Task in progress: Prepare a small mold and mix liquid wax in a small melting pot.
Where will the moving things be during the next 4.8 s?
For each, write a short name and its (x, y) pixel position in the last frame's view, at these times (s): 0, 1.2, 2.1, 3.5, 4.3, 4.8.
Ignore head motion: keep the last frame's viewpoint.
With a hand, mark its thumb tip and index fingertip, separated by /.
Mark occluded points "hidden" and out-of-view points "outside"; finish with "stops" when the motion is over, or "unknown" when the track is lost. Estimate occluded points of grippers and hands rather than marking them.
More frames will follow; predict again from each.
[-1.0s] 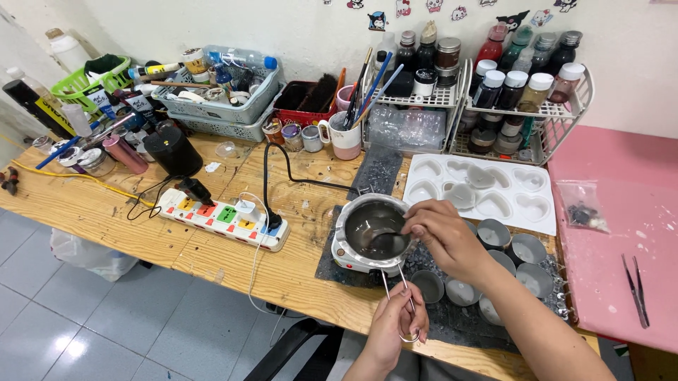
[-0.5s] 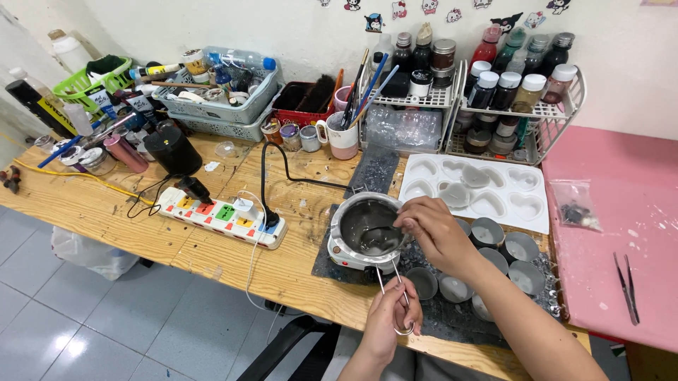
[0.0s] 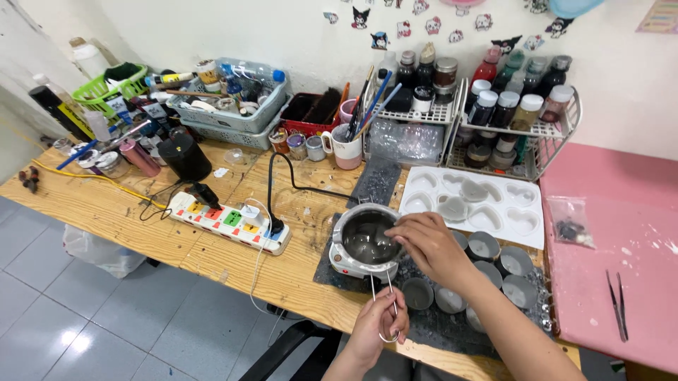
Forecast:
metal stirring spoon: (382, 236) (393, 242) (386, 247) (388, 244) (391, 233) (394, 229)
right hand: (398, 240)/(391, 233) (410, 244)/(403, 233) (401, 247)/(398, 244) (402, 239)/(397, 237) (407, 231)/(402, 229) (423, 212)/(413, 216)

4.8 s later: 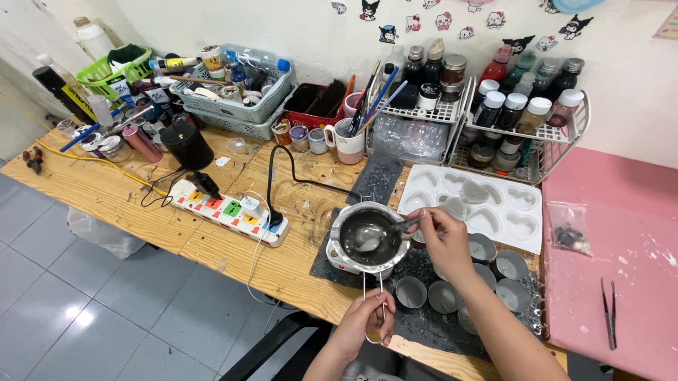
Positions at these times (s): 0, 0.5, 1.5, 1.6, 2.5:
right hand: (421, 213)/(410, 217) (416, 227)/(410, 224) (422, 217)/(414, 218) (421, 217)/(413, 217) (410, 235)/(410, 232)

